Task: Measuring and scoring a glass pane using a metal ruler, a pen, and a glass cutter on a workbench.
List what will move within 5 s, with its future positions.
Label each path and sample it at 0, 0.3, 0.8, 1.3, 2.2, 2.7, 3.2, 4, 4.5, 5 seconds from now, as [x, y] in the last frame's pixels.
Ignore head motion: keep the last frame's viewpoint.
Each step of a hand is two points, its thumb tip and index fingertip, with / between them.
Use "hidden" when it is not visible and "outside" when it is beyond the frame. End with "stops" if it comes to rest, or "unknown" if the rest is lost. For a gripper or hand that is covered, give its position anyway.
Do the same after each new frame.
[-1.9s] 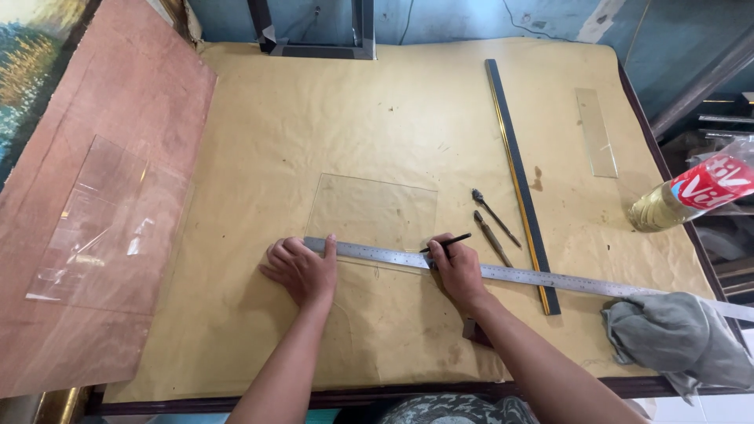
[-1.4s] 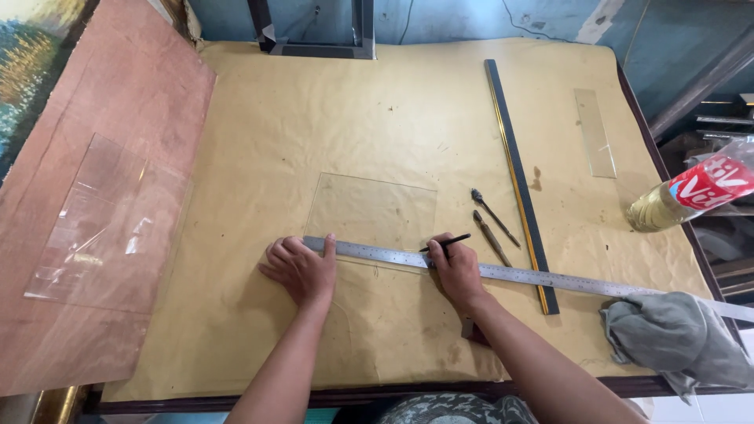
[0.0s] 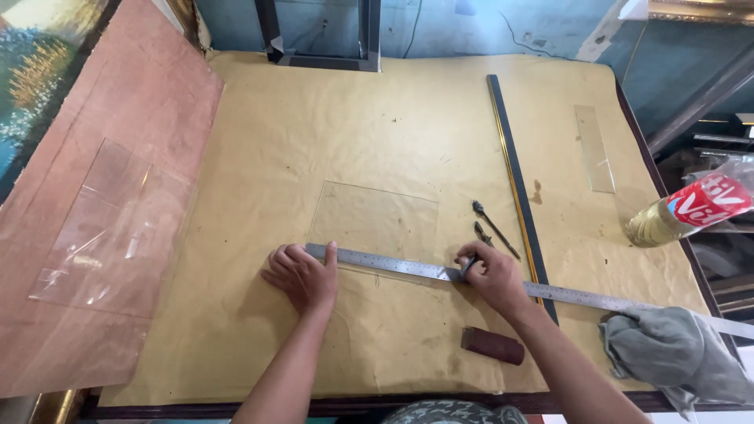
long steel ruler: [530, 289] [534, 281] [536, 264] [521, 263] [513, 258] stops
black pen: [469, 266] [476, 263] [483, 239] [470, 250] [455, 238] [442, 210] [437, 222] stops
rectangular clear glass pane: [375, 231] [375, 231] [371, 237] [350, 270] stops
left hand: [329, 250]/[302, 254] [331, 247]/[307, 245] [377, 240]/[342, 219] [356, 280]/[320, 252] [329, 228]/[290, 230] stops
right hand: [455, 259]/[456, 252] [470, 278]/[463, 257] [475, 254]/[469, 236] [466, 264]/[458, 251] [444, 248]/[440, 238] [443, 202]/[423, 209] [420, 221]/[417, 225] stops

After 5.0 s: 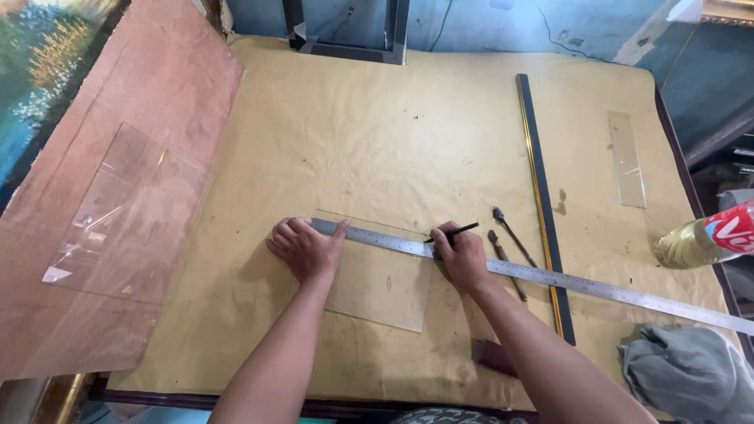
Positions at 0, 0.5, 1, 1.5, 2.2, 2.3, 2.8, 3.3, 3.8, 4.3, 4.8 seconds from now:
long steel ruler: [536, 274] [537, 277] [540, 267] [636, 265] [593, 261] [583, 244] stops
black pen: [452, 233] [528, 251] [561, 274] [646, 262] [596, 275] [572, 286] [540, 254] [439, 263] [433, 277] [438, 283] [440, 288]
rectangular clear glass pane: [364, 270] [364, 270] [363, 271] [365, 272] [365, 272] [365, 272] [372, 261] [362, 238] [366, 236] stops
black and gold frame moulding strip: [543, 199] [543, 199] [543, 199] [543, 199] [543, 199] [546, 207] [514, 186] [413, 191] [402, 196] stops
left hand: [343, 228]/[306, 227] [344, 227]/[306, 225] [411, 269]/[389, 250] [496, 292]/[479, 271] [505, 302]/[496, 274] [475, 295]/[468, 266] [406, 275]/[405, 242] [405, 245]/[398, 211] [406, 222]/[391, 209] [418, 234]/[408, 196] [416, 235]/[408, 196]
right hand: [434, 232]/[433, 235] [505, 253]/[507, 242] [536, 278]/[541, 260] [618, 253]/[638, 242] [584, 262]/[588, 260] [551, 275]/[570, 268] [520, 249]/[532, 233] [423, 263]/[436, 240] [407, 282]/[423, 259] [418, 290]/[425, 268] [417, 295]/[426, 275]

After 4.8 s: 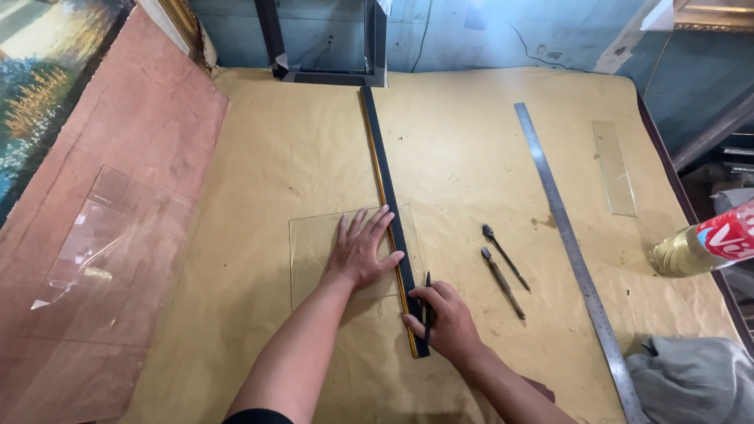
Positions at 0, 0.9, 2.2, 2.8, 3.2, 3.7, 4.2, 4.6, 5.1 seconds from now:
black pen: [428, 307] [436, 315] [435, 313] [432, 316] [432, 317] [428, 317] [430, 327] [480, 308] [468, 314]
left hand: [401, 254]/[391, 214] [401, 255]/[391, 215] [402, 255]/[392, 214] [402, 255]/[392, 215] [401, 256]/[391, 215] [405, 266]/[390, 211] [407, 286]/[395, 211] stops
right hand: [405, 316]/[413, 295] [400, 322]/[419, 309] [401, 321]/[417, 307] [402, 321]/[418, 308] [401, 321]/[418, 309] [400, 319]/[416, 308] [400, 319]/[418, 308] [478, 301]/[464, 283] [522, 266]/[526, 270]

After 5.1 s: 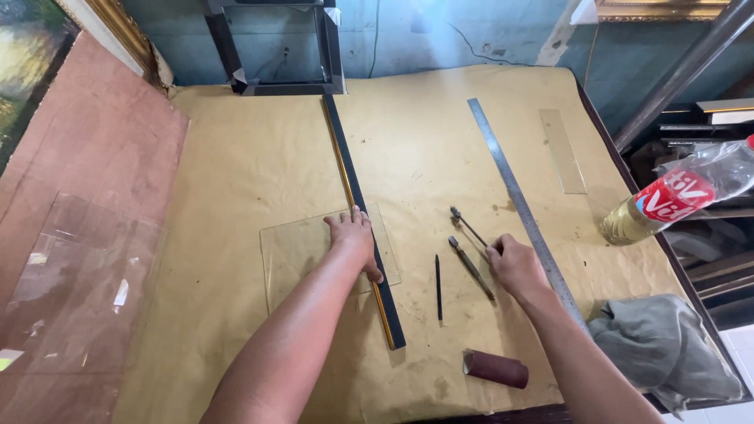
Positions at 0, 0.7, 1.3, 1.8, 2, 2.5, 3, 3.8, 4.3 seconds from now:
thin dark oil swab stick: [474, 233] [410, 285] [381, 210] [408, 290] [414, 290] [464, 238] [464, 238] [464, 238] hidden
brass-handled glass cutter: [471, 269] [471, 269] [471, 269] [471, 269] [471, 269] [471, 269] [406, 271] [331, 277] [324, 202]
left hand: [384, 282]/[364, 217] [383, 282]/[364, 217] [382, 281]/[364, 216] [383, 282]/[365, 218] [382, 282]/[365, 217] [381, 284]/[367, 219] [375, 276]/[365, 217] [365, 260]/[363, 218] [378, 284]/[360, 220]
right hand: [486, 252]/[491, 256] [425, 296]/[417, 289] [384, 217]/[386, 215] [418, 297]/[418, 297] [433, 293]/[421, 295] [469, 260]/[481, 247] [429, 268]/[436, 261] [383, 278]/[392, 274] [371, 210]/[373, 209]

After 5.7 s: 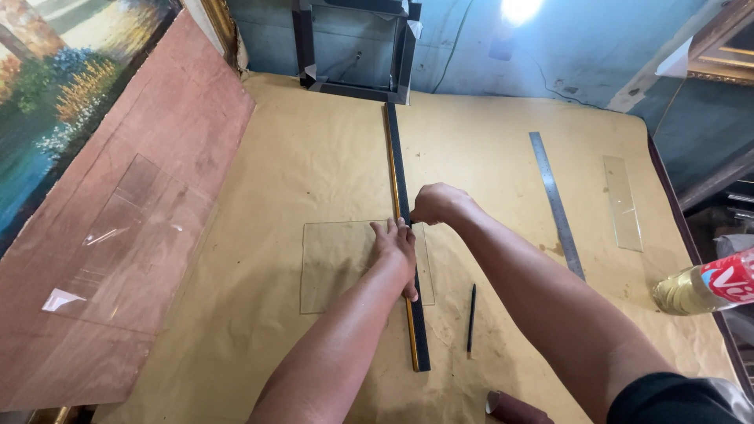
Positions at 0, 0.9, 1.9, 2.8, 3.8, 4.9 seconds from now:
black and gold frame moulding strip: [404, 227] [404, 227] [404, 227] [404, 227] [465, 211] [470, 218]
brass-handled glass cutter: [413, 219] [413, 218] [415, 234] [455, 319] [529, 291] [555, 307]
left hand: [418, 303]/[408, 233] [418, 303]/[408, 232] [419, 305]/[411, 234] [417, 298]/[412, 236] [338, 310]/[313, 284] [305, 284]/[306, 287]
right hand: [417, 218]/[425, 216] [413, 217]/[423, 214] [411, 236]/[419, 233] [439, 335]/[457, 325] [516, 314]/[529, 312] [444, 289]/[450, 274]

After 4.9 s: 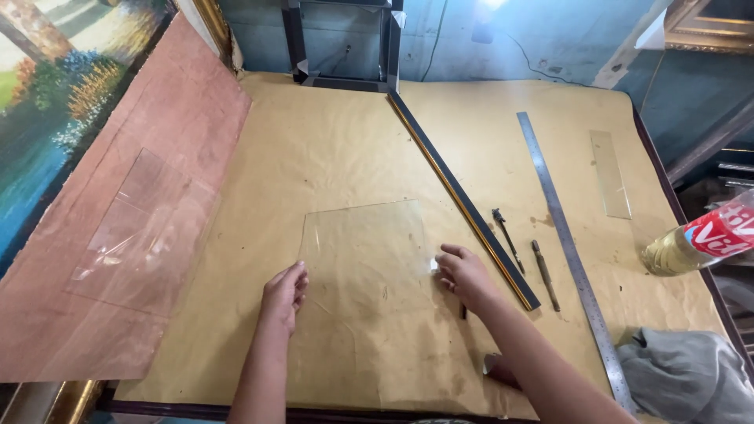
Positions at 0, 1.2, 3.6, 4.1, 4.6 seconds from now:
rectangular clear glass pane: [366, 250] [355, 246] [393, 223] stops
narrow clear glass offcut: hidden [440, 237] [628, 174] [638, 166] [639, 170]
right hand: [435, 259]/[442, 248] [440, 260]/[444, 262] [640, 197]/[623, 196] [659, 189]/[642, 197] [490, 220]/[484, 213]

